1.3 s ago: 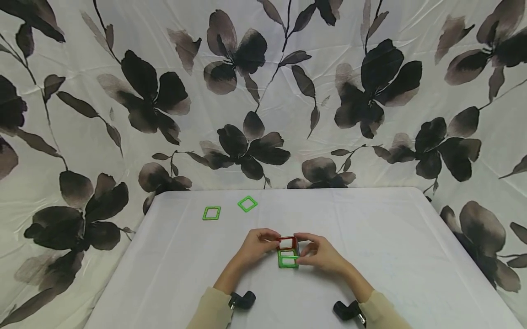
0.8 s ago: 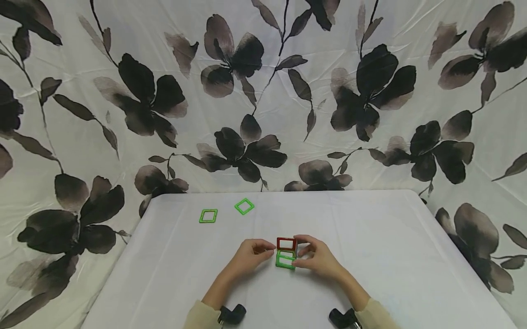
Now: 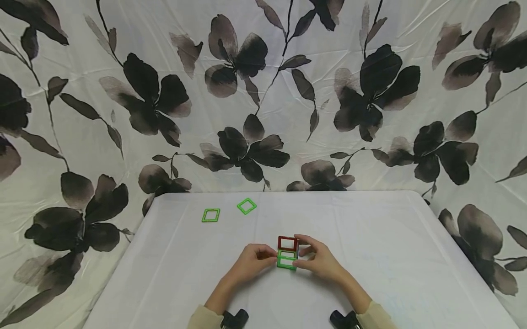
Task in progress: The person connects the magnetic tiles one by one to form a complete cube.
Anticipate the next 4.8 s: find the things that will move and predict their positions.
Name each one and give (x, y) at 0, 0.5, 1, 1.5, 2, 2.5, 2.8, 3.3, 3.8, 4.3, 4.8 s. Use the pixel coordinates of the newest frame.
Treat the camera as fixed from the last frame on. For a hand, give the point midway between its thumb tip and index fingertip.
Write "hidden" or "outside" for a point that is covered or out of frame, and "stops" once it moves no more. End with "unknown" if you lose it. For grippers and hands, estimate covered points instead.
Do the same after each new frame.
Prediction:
green square magnetic tile: (211, 215) (211, 215) (211, 215) (211, 215) (211, 215) (211, 215) (210, 213) (210, 216) (228, 223) (253, 240) (267, 248)
left hand: (270, 256) (270, 261) (260, 245) (219, 206) (204, 209) (202, 212) (201, 211) (197, 210) (216, 218) (242, 235) (257, 244)

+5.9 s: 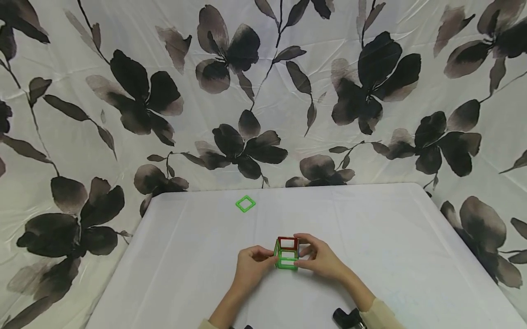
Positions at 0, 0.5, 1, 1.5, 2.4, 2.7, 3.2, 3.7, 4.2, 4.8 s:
left hand: (269, 253) (268, 249) (268, 244) (273, 244) (271, 241) (270, 241) (271, 248) stops

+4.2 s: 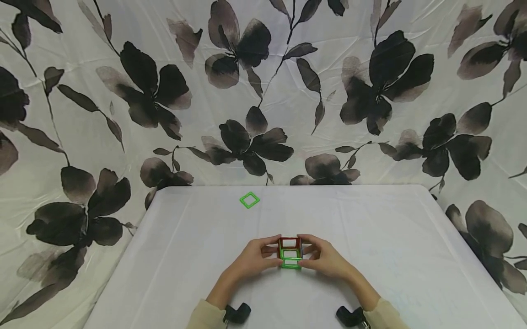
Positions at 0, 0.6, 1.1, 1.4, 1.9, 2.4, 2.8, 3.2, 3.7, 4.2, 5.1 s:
green square magnetic tile: (249, 200) (249, 200) (249, 200) (249, 200) (249, 200) (249, 200) (249, 200) (249, 200) (250, 201) (251, 201) (263, 217)
left hand: (275, 245) (275, 245) (275, 245) (275, 247) (275, 246) (274, 246) (254, 220) (240, 200) (239, 200) (240, 202) (253, 217)
right hand: (290, 247) (289, 249) (286, 252) (287, 258) (286, 255) (289, 247) stops

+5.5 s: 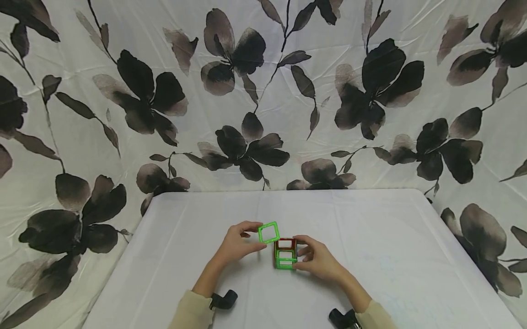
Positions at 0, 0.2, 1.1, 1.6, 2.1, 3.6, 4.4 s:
green square magnetic tile: (268, 233) (273, 237) (286, 246) stops
left hand: (258, 234) (262, 237) (275, 246) (275, 246) (272, 246) stops

